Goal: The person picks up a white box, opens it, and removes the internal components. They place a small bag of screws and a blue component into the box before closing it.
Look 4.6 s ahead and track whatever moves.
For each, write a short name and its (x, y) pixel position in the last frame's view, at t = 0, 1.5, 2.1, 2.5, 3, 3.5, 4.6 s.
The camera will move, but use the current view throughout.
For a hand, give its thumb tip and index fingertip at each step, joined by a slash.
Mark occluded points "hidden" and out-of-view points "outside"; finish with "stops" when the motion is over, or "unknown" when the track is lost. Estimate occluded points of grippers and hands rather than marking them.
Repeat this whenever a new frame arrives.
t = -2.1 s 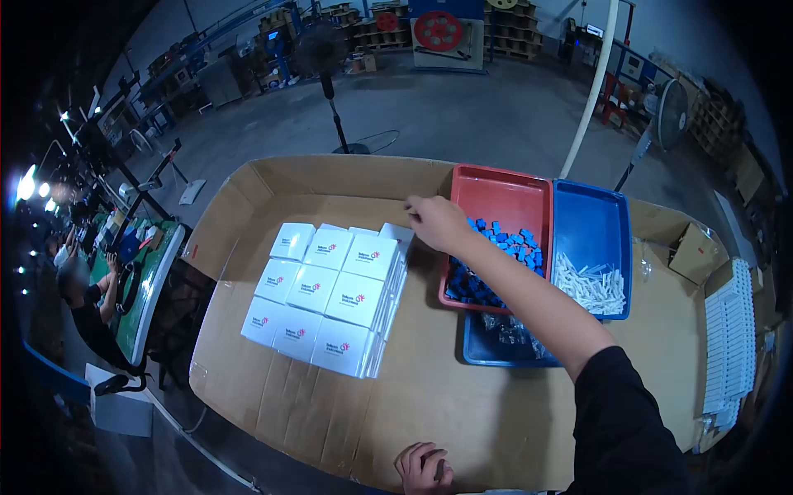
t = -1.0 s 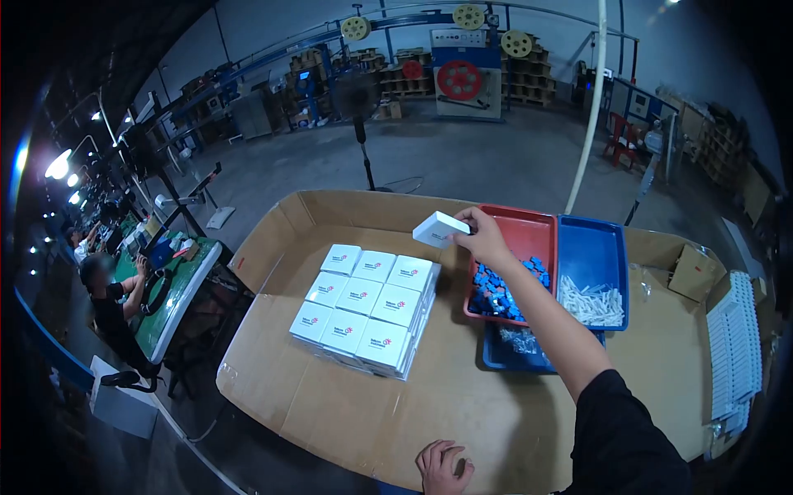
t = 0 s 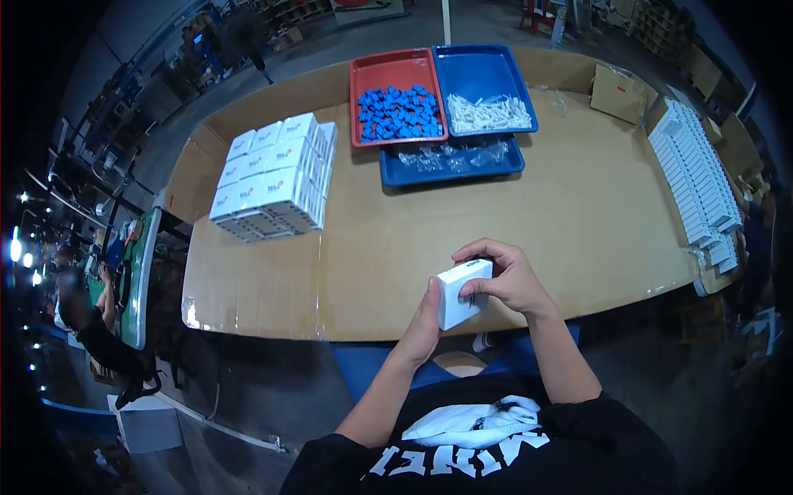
white plastic box body: (462, 296) (470, 315) (457, 312) (466, 311) (465, 311) (464, 313) (442, 309)
flat white square box cover: (460, 288) (478, 313) (465, 309) (473, 309) (473, 309) (474, 312) (450, 309)
left hand: (425, 274)/(467, 274) (449, 313)/(473, 308) (440, 299)/(466, 296) (455, 295)/(479, 297) (452, 297)/(474, 296) (450, 301)/(471, 298) (446, 316)/(431, 284)
right hand: (462, 292)/(455, 258) (483, 344)/(470, 298) (458, 329)/(458, 286) (458, 338)/(467, 286) (464, 334)/(467, 288) (476, 334)/(470, 291) (459, 329)/(455, 302)

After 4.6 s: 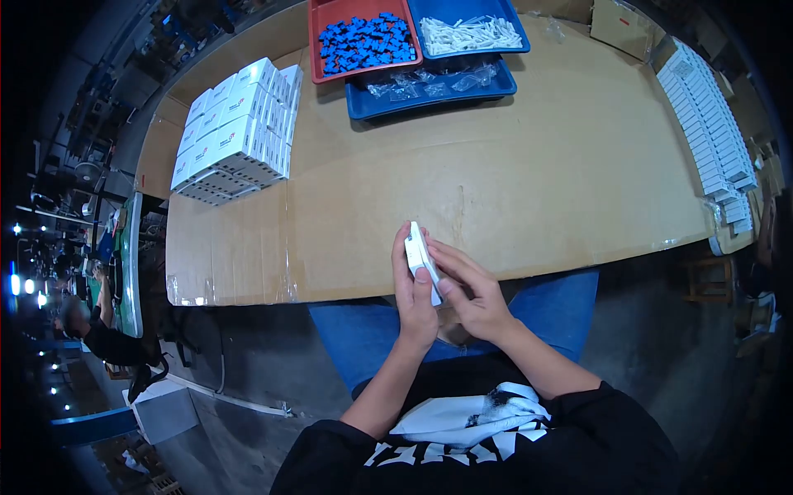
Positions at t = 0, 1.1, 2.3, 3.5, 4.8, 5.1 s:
white plastic box body: (418, 260) (417, 281) (437, 279) (435, 259) (421, 257) (423, 254)
flat white square box cover: (426, 260) (425, 279) (452, 276) (446, 255) (433, 254) (433, 247)
left hand: (418, 269)/(402, 228) (410, 304)/(412, 249) (417, 255)/(456, 247) (431, 258)/(434, 239) (418, 254)/(434, 248) (444, 282)/(400, 221)
right hand: (439, 284)/(434, 250) (426, 294)/(424, 256) (445, 314)/(439, 250) (463, 269)/(453, 231) (450, 279)/(439, 253) (459, 260)/(444, 244)

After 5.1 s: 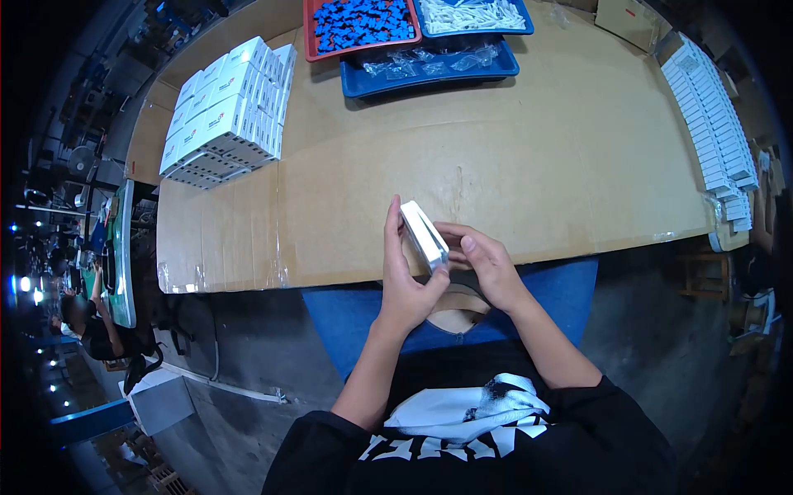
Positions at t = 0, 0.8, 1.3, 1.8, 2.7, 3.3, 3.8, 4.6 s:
white plastic box body: (419, 238) (417, 244) (414, 245) (432, 250) (420, 253) (442, 277) (444, 288) (389, 226)
flat white square box cover: (430, 230) (428, 244) (424, 244) (424, 254) (431, 248) (460, 275) (464, 286) (486, 215)
left hand: (441, 267)/(395, 202) (409, 255)/(408, 209) (408, 264)/(397, 212) (457, 271)/(415, 212) (421, 281)/(410, 222) (416, 243)/(467, 243) (423, 254)/(470, 252) (380, 246)/(358, 214)
right hand: (457, 244)/(441, 226) (432, 279)/(432, 235) (437, 275)/(429, 236) (436, 258)/(432, 230) (436, 258)/(425, 235) (450, 313)/(444, 255) (449, 327)/(453, 271) (492, 241)/(495, 225)

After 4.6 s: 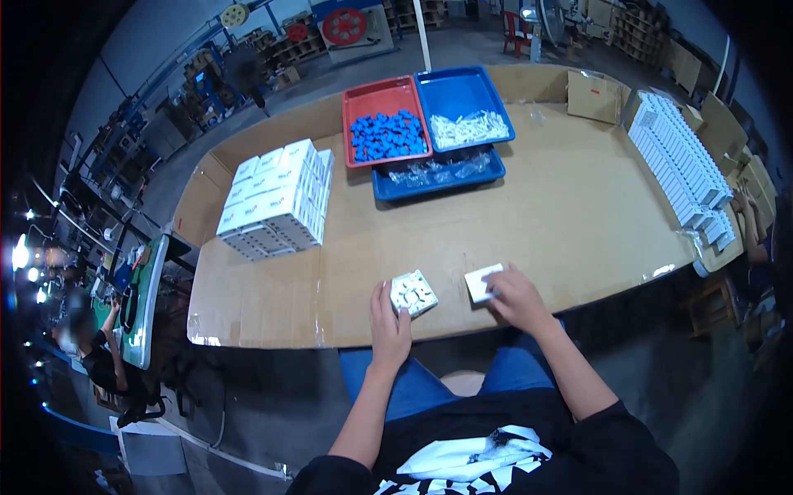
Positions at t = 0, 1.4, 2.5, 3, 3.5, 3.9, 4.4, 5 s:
white plastic box body: (413, 295) (419, 253) stops
flat white square box cover: (484, 283) (467, 235) stops
small clear bag of screws: hidden hidden (451, 286) (453, 283) (468, 269) (456, 277) (455, 274) (450, 272)
left hand: (406, 309)/(389, 284) (423, 269)/(403, 243) (437, 276)/(443, 277) (437, 273)/(443, 274) (457, 280)/(459, 278) (449, 280)/(448, 279) (457, 280)/(454, 279) (455, 283)/(452, 280)
right hand: (490, 301)/(491, 289) (422, 169)/(435, 173) (452, 278)/(447, 277) (458, 266)/(449, 271) (475, 258)/(465, 266) (460, 276)/(462, 266) (461, 278)/(455, 275) (460, 278)/(457, 277)

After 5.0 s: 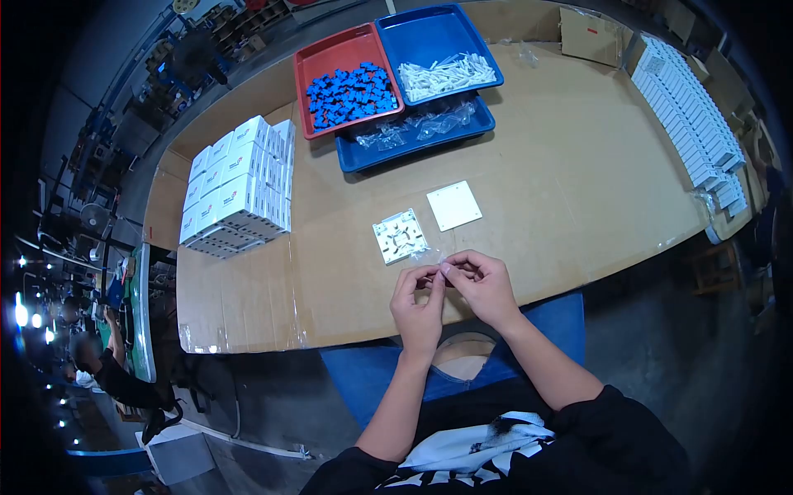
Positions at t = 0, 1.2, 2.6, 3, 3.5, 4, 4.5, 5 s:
small clear bag of screws: (434, 261) (434, 267) (431, 275) (437, 274) (439, 287) (434, 288) (456, 306) (456, 306)
left hand: (441, 274)/(438, 271) (437, 278)/(431, 272) (416, 272)/(428, 268) (418, 274)/(424, 263) (455, 297)/(442, 264) (450, 293)/(439, 269) (447, 283)/(468, 294) (450, 283)/(471, 290)
right hand: (446, 268)/(443, 265) (442, 272)/(440, 261) (446, 274)/(442, 261) (450, 267)/(441, 265) (451, 276)/(441, 270) (459, 265)/(454, 252) (459, 273)/(434, 281) (453, 286)/(448, 301)

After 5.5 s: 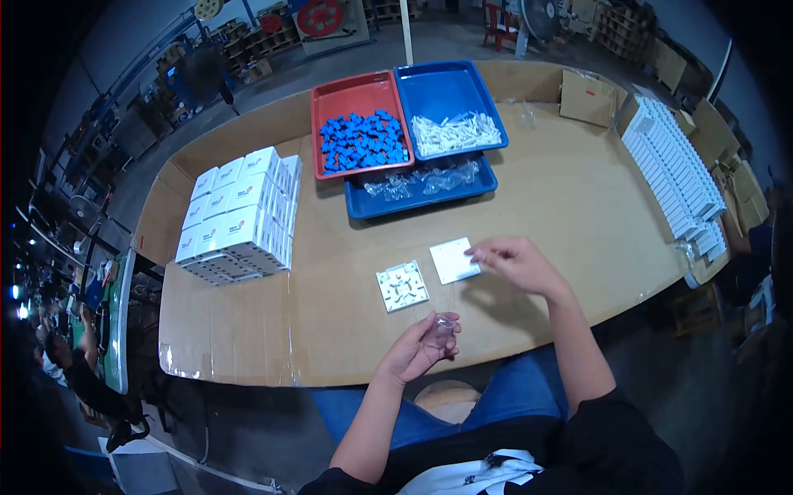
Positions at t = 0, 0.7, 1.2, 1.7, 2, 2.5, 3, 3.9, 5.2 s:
white plastic wall plug: hidden hidden hidden (468, 114) (473, 99) (448, 254) (437, 321) hidden hidden
left hand: (432, 317)/(456, 320) (421, 309)/(452, 313) (423, 308)/(455, 310) (422, 306)/(455, 309) (422, 307)/(454, 309) (421, 312)/(450, 309) (424, 315)/(449, 319) (415, 321)/(439, 318) (425, 309)/(458, 310)
right hand: (481, 257)/(475, 262) (482, 130)/(476, 129) (480, 130)/(478, 128) (476, 127)/(476, 125) (474, 106)/(477, 107) (453, 254)/(448, 247) (446, 320)/(442, 314) (416, 324)/(428, 337) (470, 115)/(463, 112)

